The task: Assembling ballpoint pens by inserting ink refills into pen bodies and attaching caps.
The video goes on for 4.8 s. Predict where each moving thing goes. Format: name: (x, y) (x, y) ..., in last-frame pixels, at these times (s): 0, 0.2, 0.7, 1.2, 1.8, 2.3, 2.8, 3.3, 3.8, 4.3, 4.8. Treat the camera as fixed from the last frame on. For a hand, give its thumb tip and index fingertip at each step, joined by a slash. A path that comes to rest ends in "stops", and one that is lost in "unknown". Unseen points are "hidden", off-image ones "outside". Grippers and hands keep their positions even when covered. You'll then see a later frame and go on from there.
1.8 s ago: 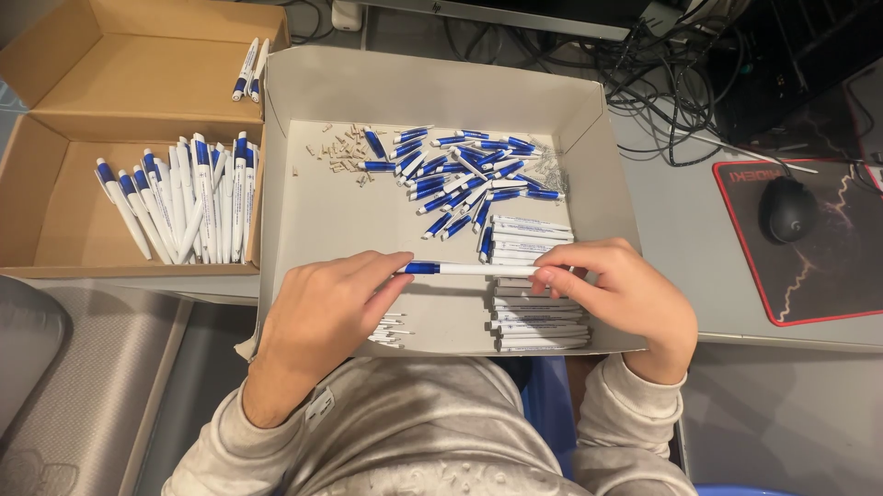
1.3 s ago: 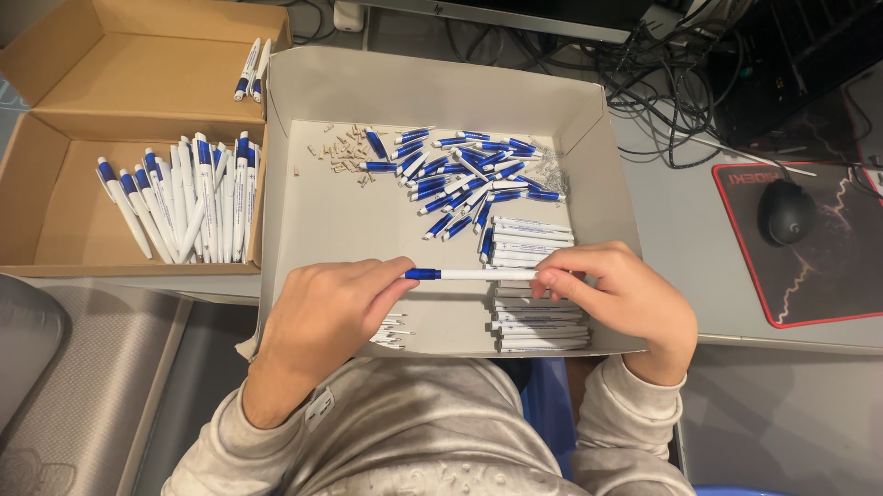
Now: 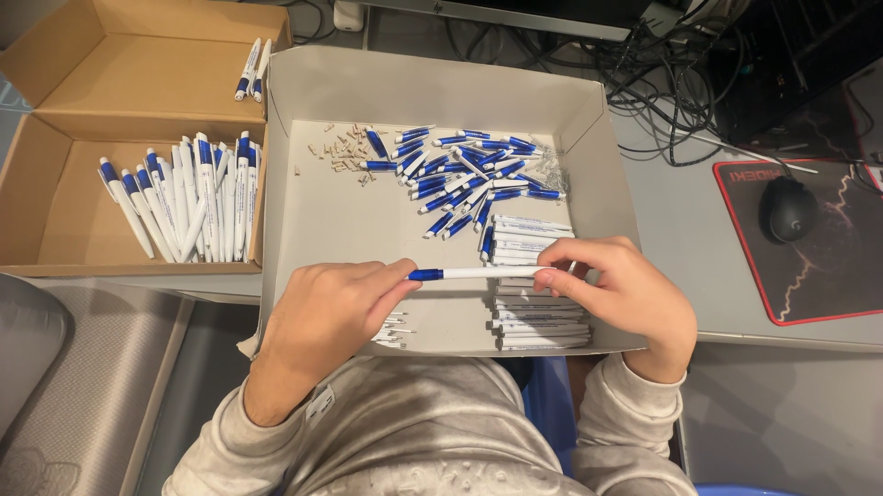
right hand: (539, 275)/(534, 282) (542, 276)/(529, 276) (541, 273)/(528, 280) (541, 276)/(529, 277) (539, 273)/(528, 277) (539, 274)/(527, 276) (539, 275)/(532, 274) (541, 275)/(532, 273) (539, 276)/(527, 274) (540, 277)/(529, 270) (536, 280)/(521, 268)

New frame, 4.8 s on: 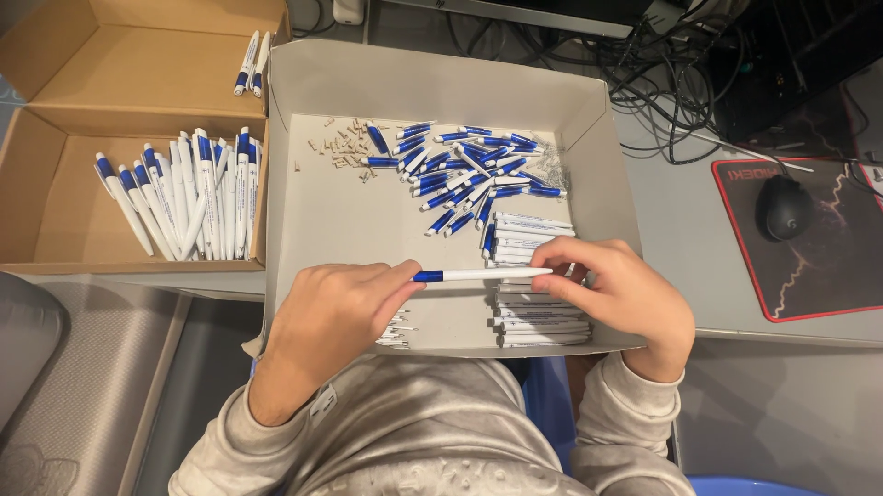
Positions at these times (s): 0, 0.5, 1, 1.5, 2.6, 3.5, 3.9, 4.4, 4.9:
assembled white and blue pen: (480, 274) (481, 273) (478, 278) (183, 178) (233, 162) stops
thin white ink refill: hidden hidden hidden (357, 286) (357, 286) (361, 288) (364, 283) (376, 267) (389, 223)
left hand: (408, 281)/(420, 274) (408, 280)/(420, 273) (409, 276)/(423, 272) (109, 127)/(97, 131) (239, 126)/(230, 113) (335, 273)/(320, 275) (329, 258)/(316, 270) (343, 263)/(334, 265) (381, 230)/(356, 238)
right hand: (538, 279)/(524, 267) (541, 277)/(525, 272) (535, 282)/(525, 285) (534, 297)/(522, 285) (532, 309)/(515, 291) (587, 164)/(565, 188) (566, 169)/(565, 177) (549, 165)/(558, 167) (537, 181)/(524, 178)

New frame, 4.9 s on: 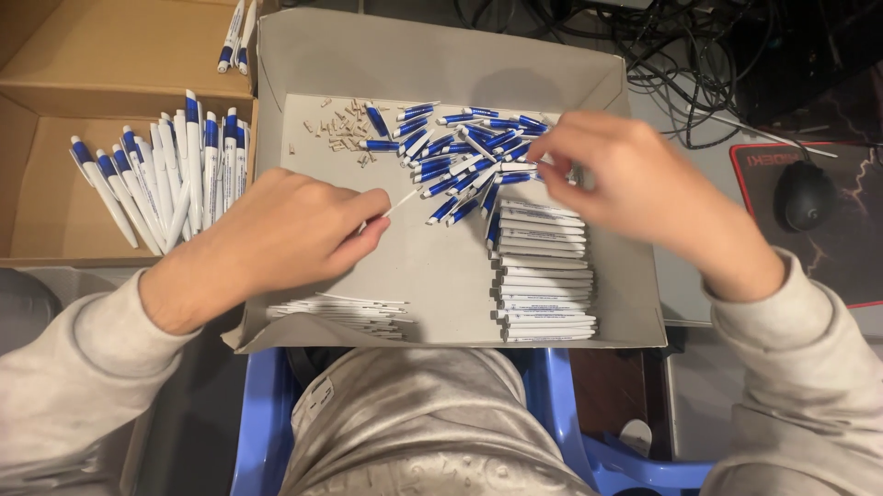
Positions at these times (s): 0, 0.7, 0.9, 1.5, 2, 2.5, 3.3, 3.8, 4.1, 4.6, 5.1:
thin white ink refill: (386, 212) (449, 256) (449, 257) (448, 256) (450, 255) (453, 269) (409, 247) (407, 245) (407, 247) (422, 252) (434, 257)
small metal spring: (533, 160) (488, 248) (482, 250) (488, 247) (471, 251) (470, 265) (443, 236) (439, 235) (439, 237) (452, 243) (456, 251)
white pen barrel: hidden hidden hidden hidden hidden hidden (524, 204) (530, 184) (532, 188) (519, 239) (502, 248)
left hand: (378, 220)/(351, 227) (424, 262)/(385, 273) (428, 266)/(391, 271) (426, 260)/(387, 270) (433, 267)/(432, 263) (441, 274)/(428, 274) (402, 258)/(397, 255) (398, 257)/(392, 253) (399, 258)/(393, 254) (410, 264)/(399, 260) (426, 264)/(417, 258)
right hand: (547, 168)/(533, 164) (502, 253)/(495, 238) (495, 258)/(490, 243) (498, 256)/(491, 238) (483, 252)/(480, 247) (479, 267)/(481, 268) (539, 195)/(543, 205) (547, 190)/(549, 183) (547, 192)/(539, 187) (521, 241)/(526, 238) (504, 251)/(507, 247)

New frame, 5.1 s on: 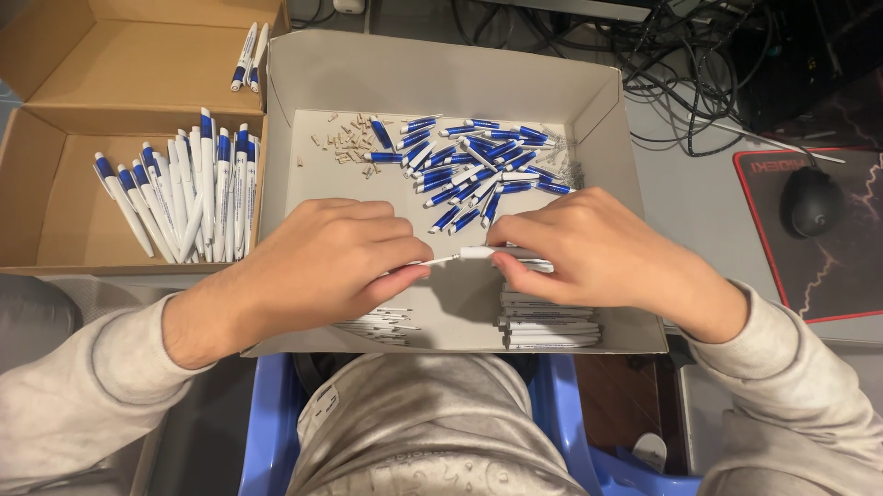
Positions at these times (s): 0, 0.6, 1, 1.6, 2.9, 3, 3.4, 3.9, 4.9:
thin white ink refill: (432, 262) (434, 244) hidden hidden hidden hidden hidden hidden hidden
white pen barrel: (499, 254) (478, 258) (464, 246) (466, 269) stops
left hand: (425, 269)/(417, 264) (437, 267)/(467, 217) (382, 162)/(385, 146) (370, 158)/(370, 152) (371, 165)/(375, 161) (374, 166)/(376, 162) (385, 167)/(385, 165) (432, 222)/(422, 221) (460, 256)/(472, 262)
right hand: (501, 257)/(505, 252) (475, 261)/(473, 253) (470, 258)/(470, 248) (471, 279)/(460, 271) (472, 272)/(457, 269) (472, 272)/(457, 270) (472, 271)/(459, 269) (475, 271)/(465, 269) (471, 271)/(471, 270)

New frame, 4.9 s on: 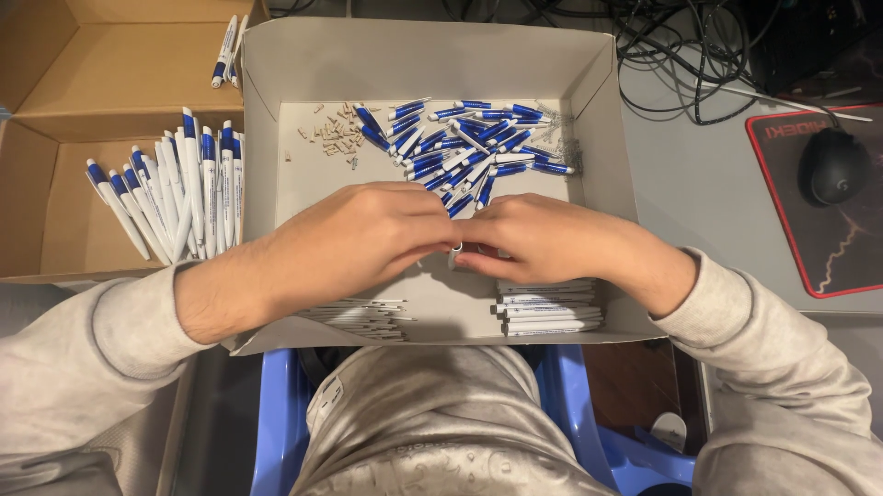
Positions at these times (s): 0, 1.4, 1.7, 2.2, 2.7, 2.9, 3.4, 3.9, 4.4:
blue pen cap: (374, 139) (374, 139) (374, 139) (374, 139) (374, 139) (374, 139) (374, 139) (376, 139) (366, 120)
left hand: (444, 244)/(457, 250) (455, 253)/(457, 246) (450, 252)/(457, 245) (457, 246)/(457, 245) (465, 265)/(457, 256) (457, 264)/(461, 250) (358, 122)/(365, 114) (364, 135)/(367, 136) (345, 115)/(350, 110)

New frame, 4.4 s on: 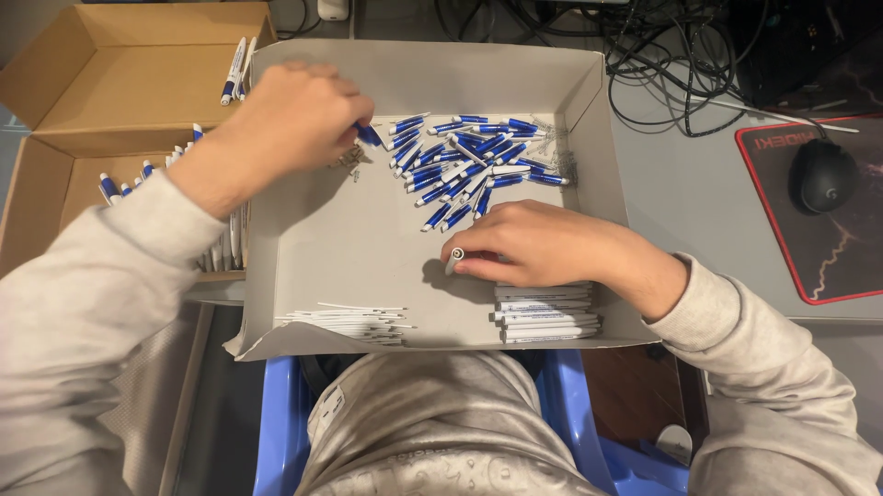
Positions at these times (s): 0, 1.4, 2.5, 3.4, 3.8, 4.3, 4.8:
white pen barrel: (454, 260) (465, 258) (468, 243) (463, 283) (466, 269) (473, 255) (473, 254)
blue pen cap: (367, 134) (442, 222) (430, 215) (409, 299) (384, 290) (381, 274) (384, 270)
left hand: (346, 128)/(352, 124) (434, 211)/(444, 206) (423, 221)/(432, 205) (422, 310)/(431, 290) (392, 292)/(414, 267) (397, 277)/(409, 260) (396, 272)/(411, 255)
right hand: (456, 271)/(449, 268) (460, 258)/(497, 257) (467, 250)/(495, 249) (463, 289)/(459, 286) (482, 289)/(469, 250) (537, 251)/(522, 246) (538, 248)/(521, 250)

